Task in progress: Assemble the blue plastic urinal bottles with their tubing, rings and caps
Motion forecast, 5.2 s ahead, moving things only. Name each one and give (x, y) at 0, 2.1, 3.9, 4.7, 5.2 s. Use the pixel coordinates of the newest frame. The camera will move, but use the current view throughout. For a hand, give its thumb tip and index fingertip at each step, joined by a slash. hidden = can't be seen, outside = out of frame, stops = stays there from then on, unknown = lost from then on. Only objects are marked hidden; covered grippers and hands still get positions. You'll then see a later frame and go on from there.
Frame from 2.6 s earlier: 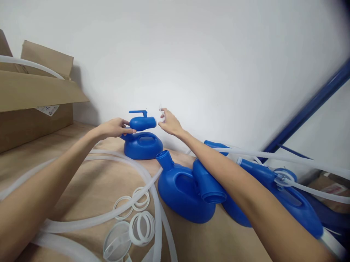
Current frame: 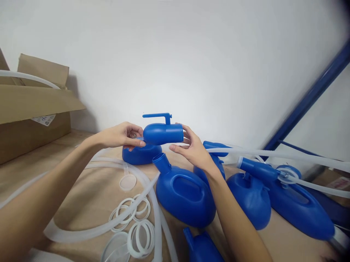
blue funnel spout with clip: (162, 133) (192, 129) (146, 132) (149, 137) (149, 134)
left hand: (147, 146)/(143, 146) (155, 136)/(153, 119) (146, 128)/(140, 135) (151, 132)/(145, 140) (149, 131)/(141, 139)
right hand: (167, 147)/(174, 123) (186, 131)/(202, 115) (157, 157)/(157, 150) (157, 156)/(158, 152) (181, 219)/(188, 199)

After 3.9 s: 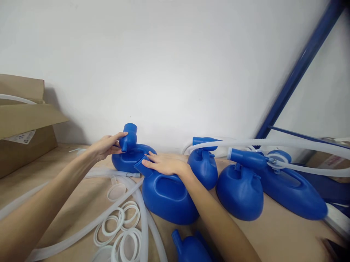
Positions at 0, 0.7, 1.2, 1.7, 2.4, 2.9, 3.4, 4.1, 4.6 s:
blue funnel spout with clip: (192, 250) (192, 250) (192, 250) (203, 257) (180, 154) (179, 161) (197, 154) (183, 167) (188, 172)
blue urinal bottle: (170, 197) (170, 197) (170, 197) (170, 197) (171, 196) (174, 199) (175, 197) (173, 197) (177, 197)
left hand: (129, 133)/(124, 141) (134, 137)/(130, 145) (133, 135)/(127, 145) (126, 130)/(117, 135) (156, 193)/(159, 168) (156, 199)/(160, 170) (159, 196)/(160, 170) (157, 192)/(158, 170) (104, 145)/(90, 147)
right hand: (140, 162)/(145, 154) (140, 161)/(145, 156) (159, 224)/(170, 202) outside/(187, 254) (185, 147)/(184, 139) (181, 165)/(179, 146) (202, 166)/(187, 141) (182, 188)/(180, 147) (192, 196)/(184, 146)

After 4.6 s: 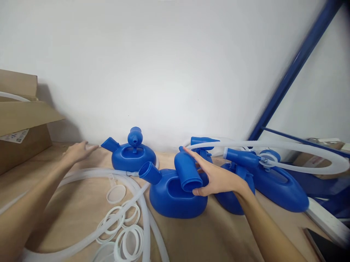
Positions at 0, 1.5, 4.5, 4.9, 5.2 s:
blue funnel spout with clip: (188, 171) (183, 166) (186, 162) stops
blue urinal bottle: (177, 195) (188, 197) (188, 190) (188, 190) (187, 186)
left hand: (103, 144)/(89, 146) (66, 244)/(75, 220) unknown
right hand: (192, 193)/(184, 146) (186, 191)/(181, 145) (244, 211)/(216, 168) (302, 203)/(272, 182) (287, 186)/(263, 172)

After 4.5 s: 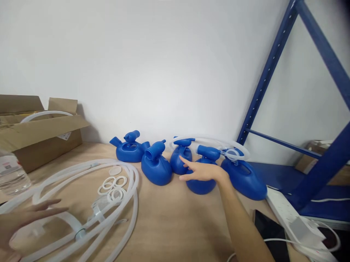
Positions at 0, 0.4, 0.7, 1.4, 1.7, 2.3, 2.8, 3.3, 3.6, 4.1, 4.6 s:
blue funnel spout with clip: (132, 136) (132, 136) (132, 136) (126, 133) (122, 133) stops
blue funnel spout with clip: (155, 151) (155, 151) (155, 151) (145, 142) (138, 141) stops
blue urinal bottle: (156, 170) (156, 170) (159, 168) (148, 156) (142, 157) stops
blue urinal bottle: (130, 151) (130, 151) (130, 151) (124, 149) (119, 148) stops
blue funnel spout with clip: (209, 152) (209, 152) (209, 152) (208, 151) (207, 151) (203, 150) (195, 150) (184, 155) (182, 154) (183, 160) (190, 152)
translucent white tubing: (219, 142) (219, 142) (219, 142) (219, 142) (219, 142) (213, 141) (203, 151) (197, 141) (195, 143) (204, 141) (210, 120)
translucent white cap with strap: (197, 149) (197, 149) (197, 149) (197, 149) (197, 149) (192, 149) (185, 150) (181, 153) (178, 157) (171, 163) (181, 150)
right hand: (180, 177)/(179, 157) (223, 176)/(216, 167) (220, 167)/(215, 160) (211, 151)/(213, 145) (209, 152)/(213, 146) (206, 151)/(209, 145) (200, 153)/(201, 146) (188, 153)/(187, 144) (189, 147)/(187, 146) (186, 147)/(188, 150) (191, 141)/(189, 144)

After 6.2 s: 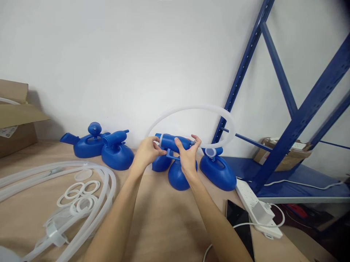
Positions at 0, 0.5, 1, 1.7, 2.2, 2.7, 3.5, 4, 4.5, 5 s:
blue funnel spout with clip: (175, 143) (171, 147) (172, 146) (193, 148) (167, 160) (163, 155) (147, 159) (150, 163) (158, 152) (169, 152)
translucent white tubing: (200, 107) (194, 107) (195, 108) (201, 101) (143, 124) (168, 103) (160, 98) (181, 108) (195, 123) (213, 113)
translucent white cap with strap: (160, 151) (115, 173) (45, 209) stops
white plastic ring: (161, 140) (157, 146) (159, 141) (121, 167) (90, 188) stops
left hand: (167, 151)/(164, 145) (105, 138)/(92, 142) (166, 144)/(159, 144) (99, 142)/(78, 155) (173, 167)/(167, 160) (172, 162)/(164, 149) (158, 160)/(151, 160) (157, 170)/(159, 155) (167, 162)/(164, 143) (177, 163)/(174, 140)
right hand: (177, 140)/(192, 134) (175, 138)/(182, 136) (175, 138)/(179, 137) (194, 138)/(201, 134) (170, 144)/(164, 142) (172, 147)/(171, 146) (175, 148)/(173, 148) (164, 167)/(160, 158) (170, 156)/(173, 150) (182, 155)/(180, 149)

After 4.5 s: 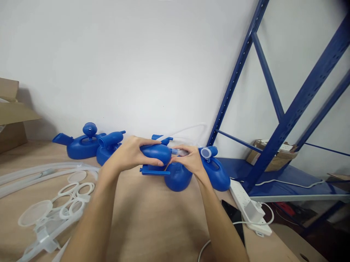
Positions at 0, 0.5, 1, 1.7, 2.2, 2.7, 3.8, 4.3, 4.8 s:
blue funnel spout with clip: (156, 154) (166, 153) (158, 152) (155, 144) (161, 143) (154, 140) (171, 156) (180, 160) (186, 172)
blue urinal bottle: (178, 177) (178, 177) (178, 177) (178, 177) (178, 177) (178, 177) (178, 187) (181, 189) (188, 200)
translucent white tubing: (191, 126) (208, 117) (206, 98) (201, 105) (201, 111) (195, 121) (180, 149) (169, 251) (182, 247)
left hand: (164, 164)/(161, 145) (174, 164)/(171, 142) (169, 159)/(162, 141) (159, 134)/(153, 134) (162, 132)/(155, 134) (146, 122)/(146, 134) (171, 157)/(166, 149) (181, 163)/(178, 160) (177, 162)/(181, 156)
right hand: (168, 157)/(170, 151) (179, 157)/(177, 150) (182, 151)/(179, 148) (174, 152)/(171, 146) (177, 154)/(175, 143) (169, 149)/(173, 146) (176, 175)/(176, 160) (184, 175)/(184, 170) (195, 186)/(194, 182)

